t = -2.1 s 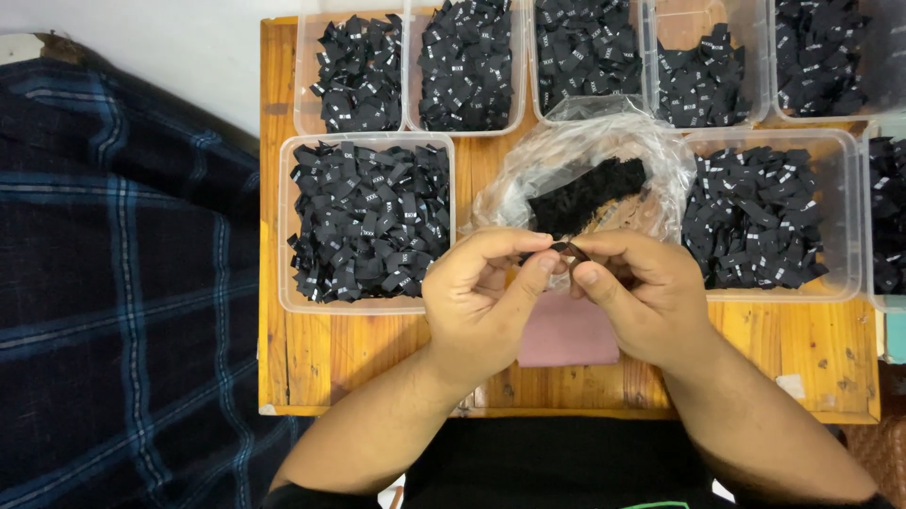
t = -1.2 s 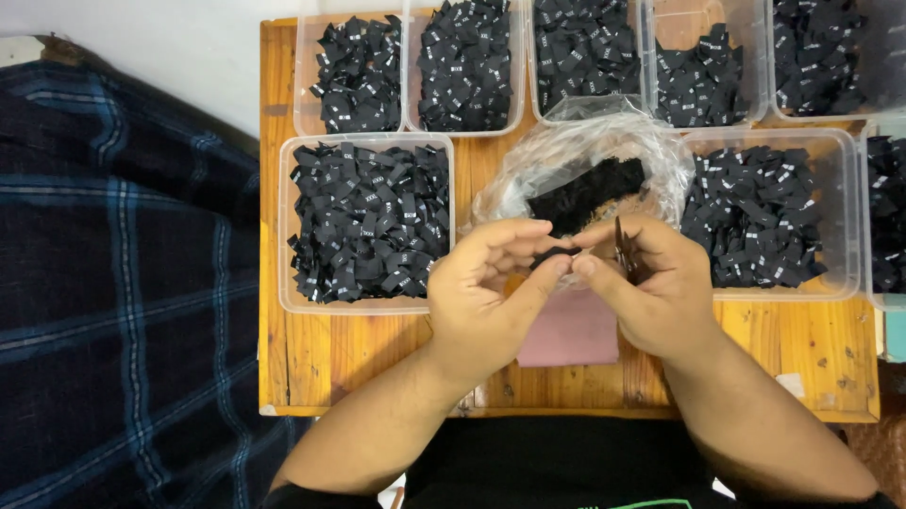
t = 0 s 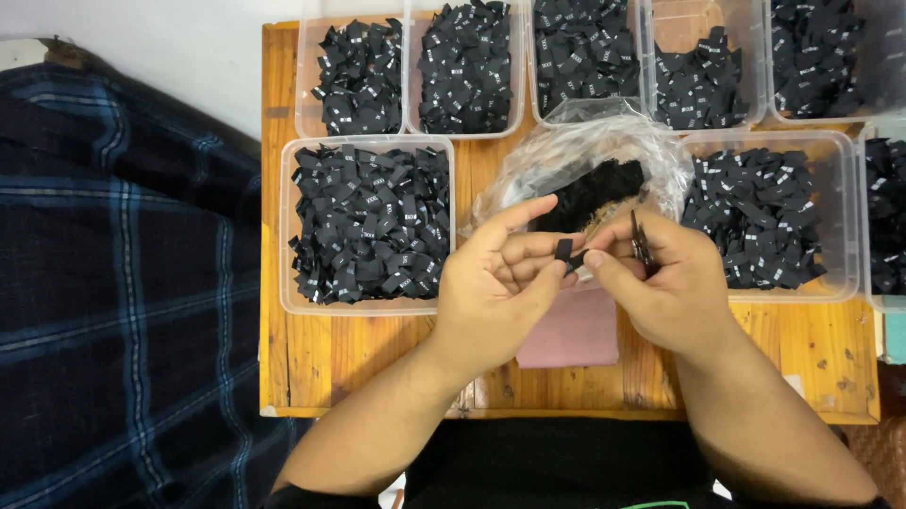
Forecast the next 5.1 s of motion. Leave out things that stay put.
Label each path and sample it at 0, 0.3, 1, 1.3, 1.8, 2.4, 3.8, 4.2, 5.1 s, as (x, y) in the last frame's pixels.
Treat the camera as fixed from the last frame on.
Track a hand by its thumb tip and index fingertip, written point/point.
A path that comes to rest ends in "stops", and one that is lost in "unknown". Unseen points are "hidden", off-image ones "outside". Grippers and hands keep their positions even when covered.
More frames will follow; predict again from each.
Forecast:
black thread snips: (643, 247) (644, 247) (638, 257) (643, 254) outside outside (609, 333) (633, 329) (635, 324)
left hand: (558, 268)/(555, 200) (561, 269)/(548, 191) (569, 273)/(540, 174) (582, 278)/(548, 177) (586, 282)/(593, 226) (581, 277)/(597, 246) (573, 484)/(610, 467) (412, 231)/(417, 185) (272, 199)/(275, 145)
right hand: (591, 252)/(589, 247) (587, 258)/(587, 240) (575, 263)/(584, 258) (585, 258)/(600, 262) (879, 57)/(889, 71) outside (595, 333)/(602, 285) (614, 326)/(623, 285) (623, 322)/(642, 295)

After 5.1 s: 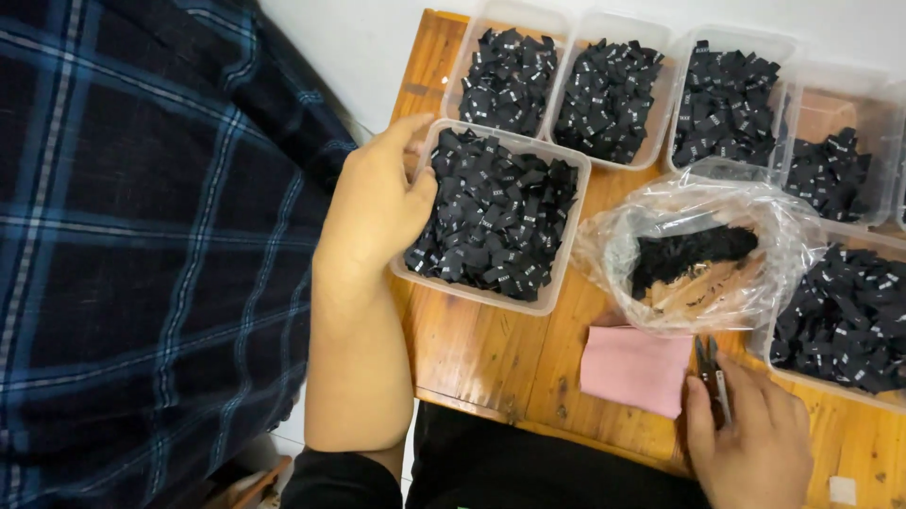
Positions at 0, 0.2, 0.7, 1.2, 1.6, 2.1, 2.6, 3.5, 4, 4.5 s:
black thread snips: (713, 385) (704, 377) hidden hidden hidden hidden hidden hidden hidden (752, 438)
square clear tub of black labels: (491, 215) (491, 216) (515, 290) (623, 387) (645, 417) (660, 374) (672, 364) (690, 369) (699, 371) (699, 371)
left hand: (420, 170)/(437, 122) (420, 173)/(415, 184) (440, 214)/(434, 246) (534, 331)/(580, 283) (579, 365)/(608, 332) (592, 321)/(610, 313) (614, 308)/(611, 264) (683, 271)/(698, 277) (683, 320)/(687, 327) (679, 320)/(664, 336)
right hand: (696, 380)/(723, 358) (666, 382)/(686, 354) (679, 369)/(683, 348) (676, 375)/(669, 344) (751, 394)/(754, 357) (751, 362)/(780, 327) (758, 347)/(789, 312) (702, 317)/(700, 296) (739, 432)/(749, 406) (734, 448)/(748, 372)

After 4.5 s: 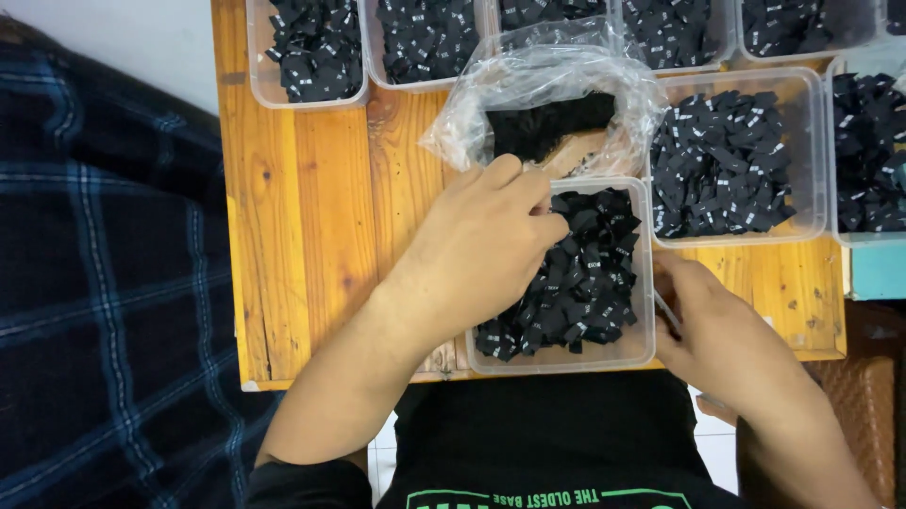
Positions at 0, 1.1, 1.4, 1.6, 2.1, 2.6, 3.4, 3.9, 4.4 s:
black thread snips: (667, 312) (646, 131) (646, 141) (644, 143) (631, 154) (685, 104) (681, 117) (662, 141) (644, 150)
small black fabric label: hidden (578, 142) (569, 153) (567, 158) (562, 162) (609, 110) (601, 119) (573, 128) (565, 147)
left hand: (533, 230)/(525, 251) (562, 148)/(567, 147) (564, 164)/(563, 116) (559, 162)/(557, 114) (545, 142)/(543, 107) (572, 264)/(547, 246) (572, 156)/(577, 125) (562, 133)/(562, 128) (558, 144)/(559, 144)
right hand: (650, 328)/(649, 251) (578, 158)/(577, 131) (574, 167)/(580, 147) (578, 160)/(585, 153) (573, 167)/(586, 168) (616, 125)/(622, 119) (610, 135)/(614, 131) (587, 146)/(585, 130) (578, 152)/(581, 141)

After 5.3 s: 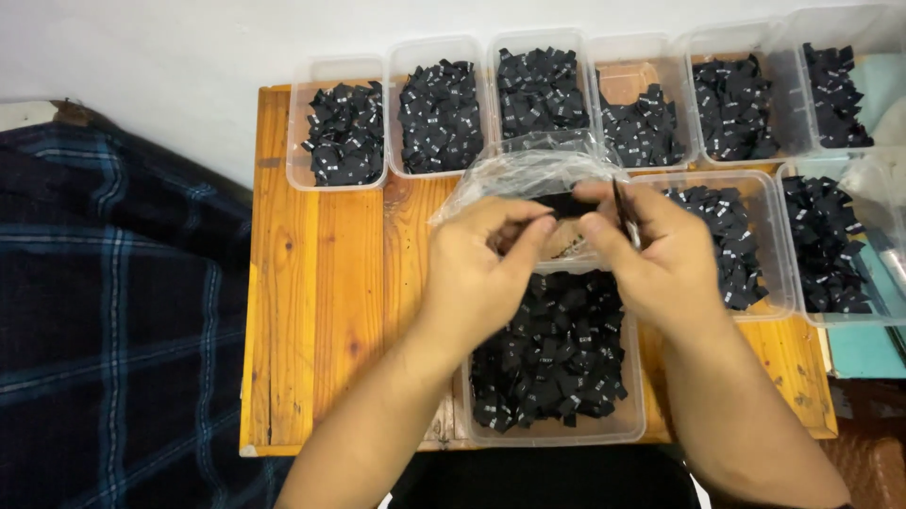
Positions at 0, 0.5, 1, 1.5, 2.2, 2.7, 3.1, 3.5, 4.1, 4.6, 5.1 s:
black thread snips: (626, 218) (620, 220) (558, 241) (557, 241) (554, 245) (551, 243) (556, 239) (588, 231) (607, 204) (611, 229) (603, 246)
small black fabric label: (555, 215) (545, 200) (536, 217) (537, 218) (540, 222) (540, 222) (541, 221) (537, 211) (542, 218) (545, 223) hidden
left hand: (550, 220)/(550, 214) (543, 206)/(546, 208) (533, 218)/(537, 227) (534, 220)/(542, 230) (536, 222)/(540, 231) (534, 221)/(539, 232) (539, 223)/(543, 229) (532, 219)/(535, 203) (560, 217)/(566, 203) (537, 232)/(539, 224) (545, 248)/(545, 226)
right hand: (592, 218)/(590, 194) (599, 224)/(587, 189) (566, 258)/(563, 248) (565, 255)/(559, 254) (562, 253)/(557, 254) (559, 252)/(551, 251) (565, 248)/(555, 250) (592, 227)/(573, 228) (569, 222)/(574, 230) (575, 241)/(572, 220) (566, 254)/(560, 245)

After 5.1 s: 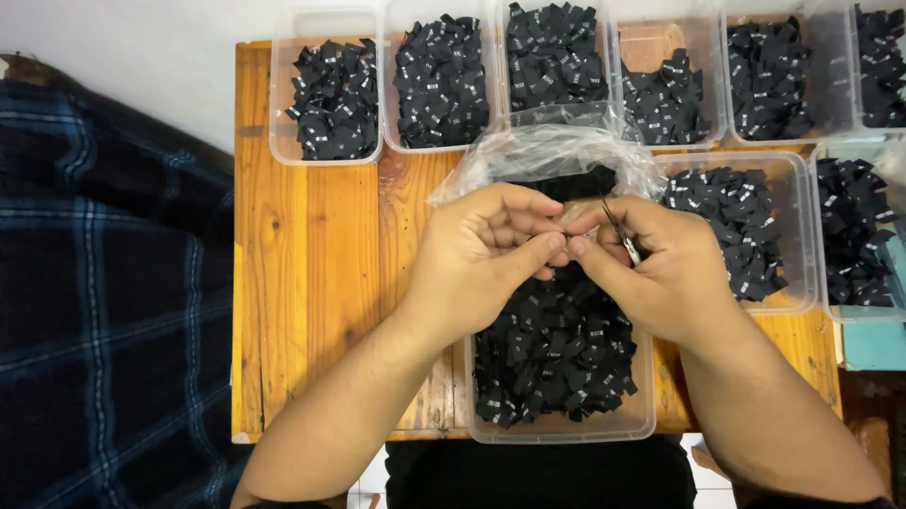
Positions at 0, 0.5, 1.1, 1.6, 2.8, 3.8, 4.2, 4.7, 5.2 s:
black thread snips: (621, 236) (619, 236) (587, 233) (565, 235) (558, 234) stops
left hand: (559, 239)/(560, 214) (563, 244)/(567, 229) (533, 217)/(537, 220) (537, 215)/(541, 223) stops
right hand: (579, 243)/(574, 233) (580, 237)/(577, 236) (595, 254)/(571, 237) (575, 255)/(564, 245) (562, 251)/(555, 244) (568, 245)/(555, 246) (565, 252)/(558, 251) (560, 249)/(552, 247) (565, 244)/(554, 241)

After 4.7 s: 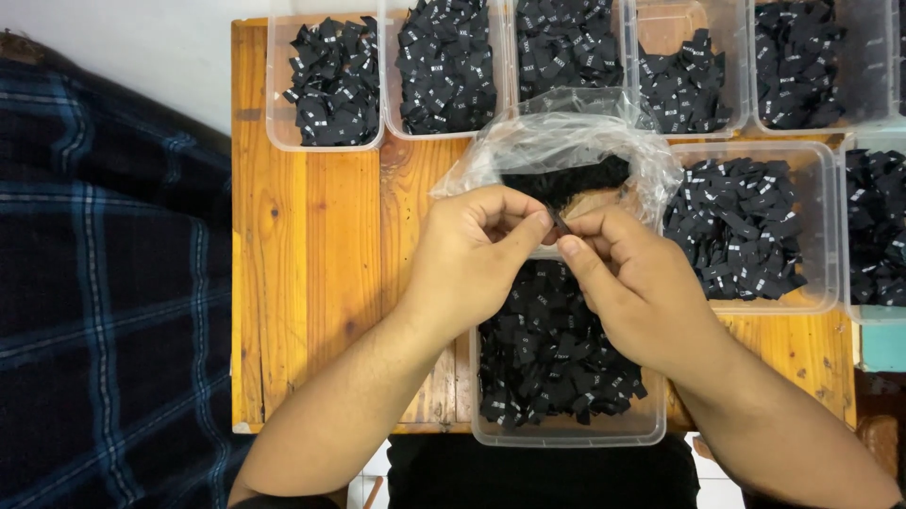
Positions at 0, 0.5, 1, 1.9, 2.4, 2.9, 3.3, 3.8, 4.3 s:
black thread snips: (563, 228) (566, 226) (620, 227) (647, 209) (652, 205) (647, 206) (641, 229) (587, 229) (583, 236)
small black fabric label: (551, 213) (553, 213) (561, 205) (577, 228) (577, 224) (584, 229) (563, 214) (563, 218) (566, 227)
left hand: (545, 215)/(552, 226) (546, 211)/(552, 223) (549, 210)/(550, 172) (552, 220)/(574, 202) (546, 214)/(577, 204) (562, 235)/(572, 221) (554, 222)/(574, 198) (556, 224)/(564, 220) (561, 232)/(568, 227)
right hand: (568, 245)/(560, 242) (573, 240)/(562, 236) (590, 232)/(584, 206) (604, 224)/(613, 238) (609, 221)/(612, 230) (604, 225)/(608, 234) (631, 210)/(594, 215) (593, 253)/(569, 239) (586, 256)/(575, 248)

